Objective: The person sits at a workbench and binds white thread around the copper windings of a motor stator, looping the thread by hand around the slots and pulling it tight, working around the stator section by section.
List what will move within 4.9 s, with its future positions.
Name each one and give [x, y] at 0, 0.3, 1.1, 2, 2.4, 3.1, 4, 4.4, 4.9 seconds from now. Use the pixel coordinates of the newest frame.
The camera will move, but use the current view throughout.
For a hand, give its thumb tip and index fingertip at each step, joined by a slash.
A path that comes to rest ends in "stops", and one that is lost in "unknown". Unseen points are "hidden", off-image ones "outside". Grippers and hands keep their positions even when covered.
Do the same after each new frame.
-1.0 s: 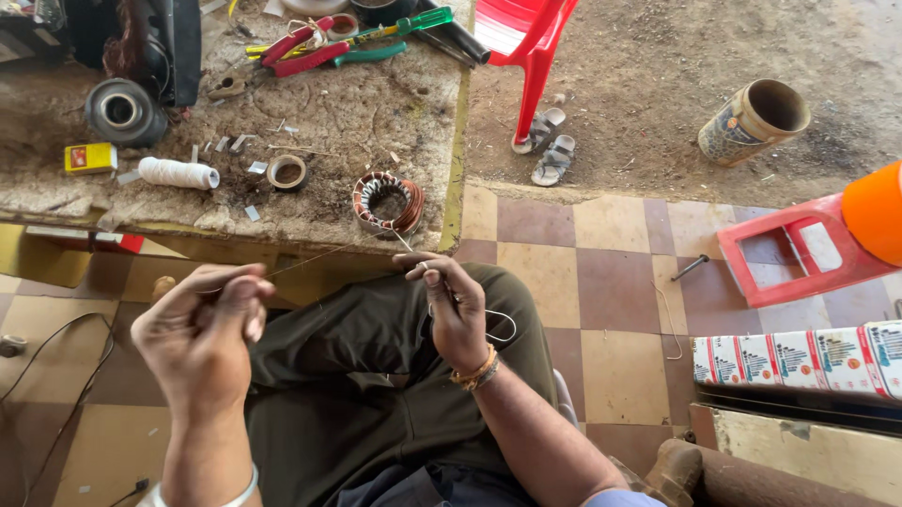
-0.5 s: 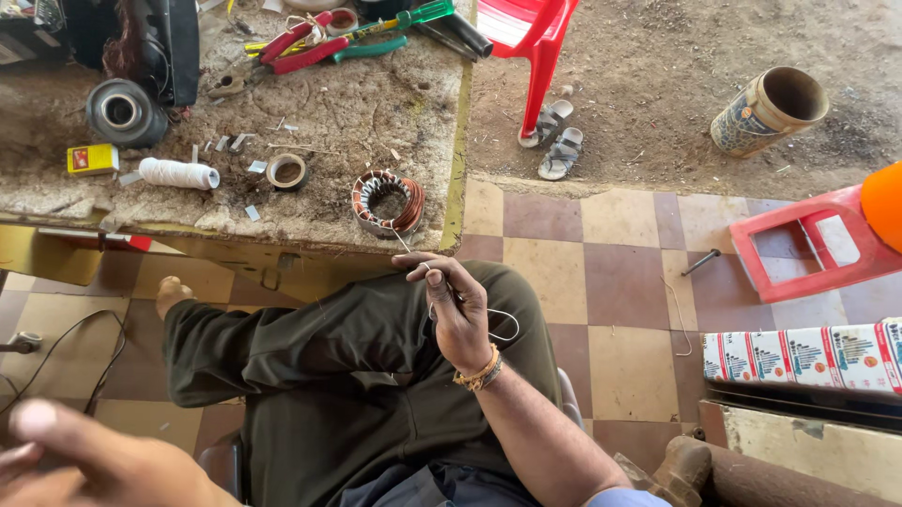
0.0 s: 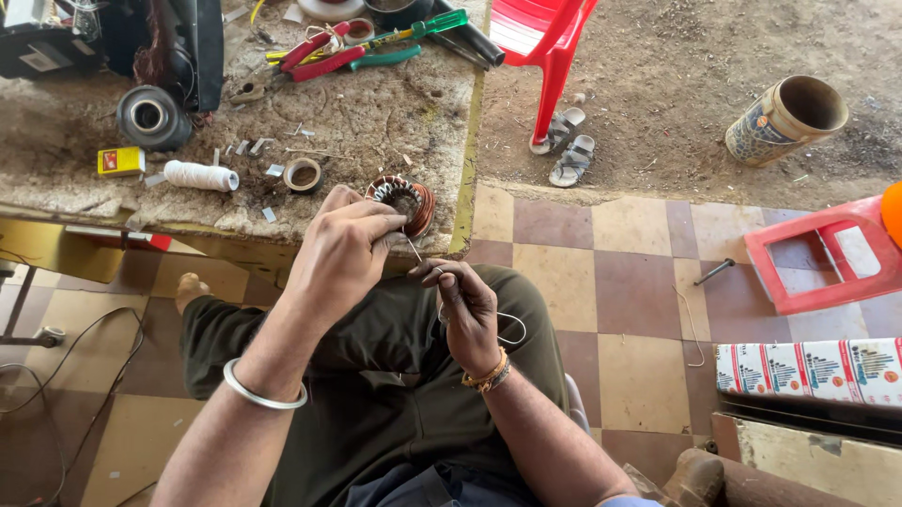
white binding thread: [507, 324] [516, 325] [458, 298] [454, 292] [459, 290] [466, 314] [454, 291] [435, 276] [414, 255]
right hand: [446, 274]/[428, 279] [454, 266]/[435, 274] [499, 289]/[485, 261] [453, 254]/[452, 244] [486, 266]/[474, 257] [502, 296]/[503, 287] [451, 274]/[457, 268] [436, 272]/[442, 263] [413, 258]/[417, 255]

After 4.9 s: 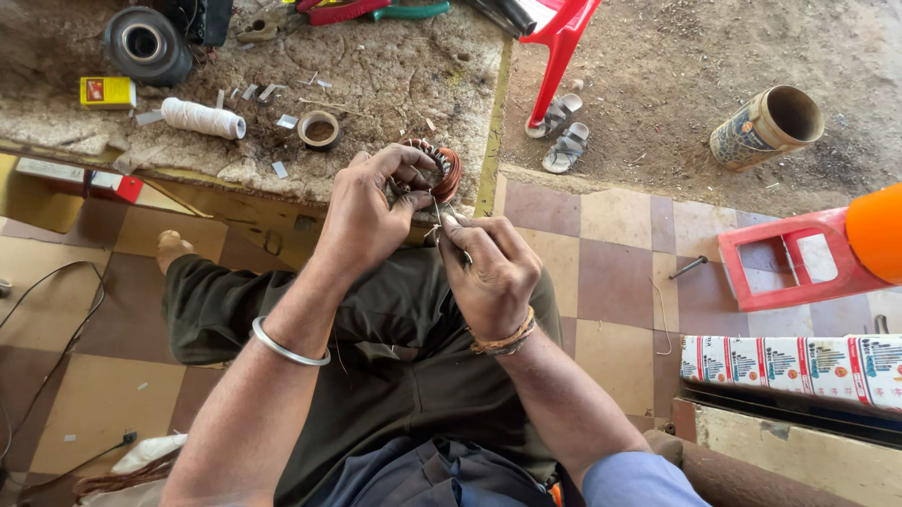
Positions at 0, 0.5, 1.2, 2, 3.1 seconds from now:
white binding thread: [438, 225] [435, 215] [455, 220] [433, 234] [504, 277]
left hand: [424, 200]/[428, 171] [421, 199]/[423, 150] [425, 191]/[421, 136] [413, 190]/[412, 140] [426, 200]/[435, 174]
right hand: [443, 228]/[450, 225] [427, 224]/[434, 225] [454, 206]/[462, 209] [430, 166]/[432, 155] [604, 365]/[612, 358]

